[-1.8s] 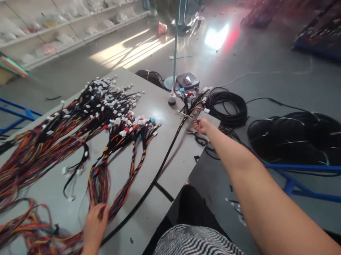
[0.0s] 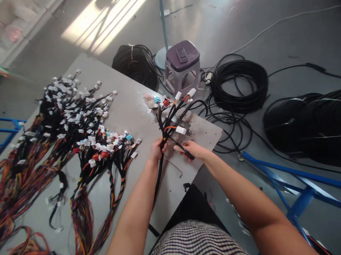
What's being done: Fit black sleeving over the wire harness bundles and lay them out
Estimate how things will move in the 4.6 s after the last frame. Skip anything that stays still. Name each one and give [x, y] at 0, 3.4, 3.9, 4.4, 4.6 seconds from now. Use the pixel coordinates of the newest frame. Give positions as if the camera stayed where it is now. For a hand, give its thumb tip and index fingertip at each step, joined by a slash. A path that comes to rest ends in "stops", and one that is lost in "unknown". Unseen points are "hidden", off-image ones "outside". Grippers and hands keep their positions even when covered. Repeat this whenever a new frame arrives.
black scissors: [182, 149] [187, 159] stops
left hand: [164, 134]/[168, 142] outside unknown

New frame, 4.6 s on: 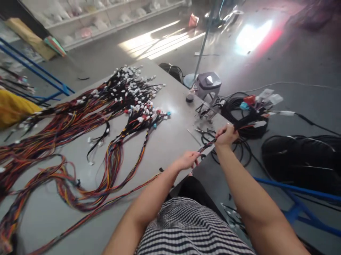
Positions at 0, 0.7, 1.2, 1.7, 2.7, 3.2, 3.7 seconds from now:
multicolored wire harness with connectors: [160, 175] [201, 115] [196, 119] [196, 117] [199, 116] [200, 115] [203, 110]
L-shaped metal pin: [194, 137] [194, 137] [189, 136] [198, 144] [201, 125] [202, 115] [200, 112]
left hand: [196, 151]/[199, 157] [199, 115]/[198, 121] [203, 113]/[202, 114] [204, 112]/[203, 113] [202, 113]/[202, 115] [203, 113]/[201, 116] [204, 111]/[202, 116]
right hand: [229, 124]/[227, 130] [216, 87]/[214, 93] [193, 142]/[191, 141] [203, 144]/[200, 146] unknown

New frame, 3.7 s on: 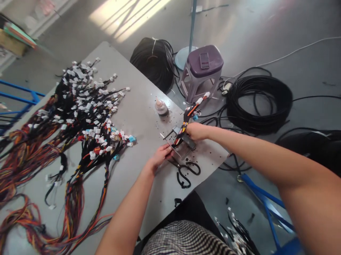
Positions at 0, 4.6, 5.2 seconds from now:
multicolored wire harness with connectors: [176, 142] [143, 194] [164, 157]
L-shaped metal pin: [170, 146] [174, 148] [168, 177]
left hand: [176, 147]/[176, 149] [73, 225]/[78, 222] [178, 135]/[181, 145]

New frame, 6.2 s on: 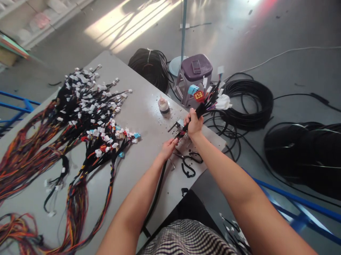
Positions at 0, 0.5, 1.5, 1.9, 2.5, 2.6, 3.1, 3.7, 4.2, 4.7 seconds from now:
multicolored wire harness with connectors: [166, 161] [165, 162] [166, 159] [162, 161] [164, 164] [165, 165] [166, 168] [190, 171] [198, 203] [195, 192]
black scissors: [186, 161] [186, 161] [186, 161] [187, 162] [192, 168] [193, 161] [191, 152] [190, 163] stops
left hand: [178, 138]/[177, 146] [178, 139]/[179, 142] [180, 131]/[181, 141] [178, 132]/[177, 142] unknown
right hand: [191, 107]/[191, 117] [186, 107]/[184, 117] [188, 119]/[191, 122] [188, 165]/[191, 157] [188, 169]/[194, 173] [191, 159]/[190, 167] [182, 149]/[188, 158] [216, 156]/[210, 164] [226, 184]/[221, 195] [198, 191]/[194, 193]

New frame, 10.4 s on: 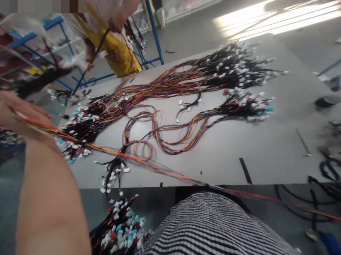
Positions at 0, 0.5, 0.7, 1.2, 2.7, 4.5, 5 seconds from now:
multicolored wire harness with connectors: hidden hidden [268, 153] [284, 125] [283, 126] [326, 118] [315, 128]
L-shaped metal pin: [303, 142] [303, 142] [303, 142] [303, 142] outside outside outside

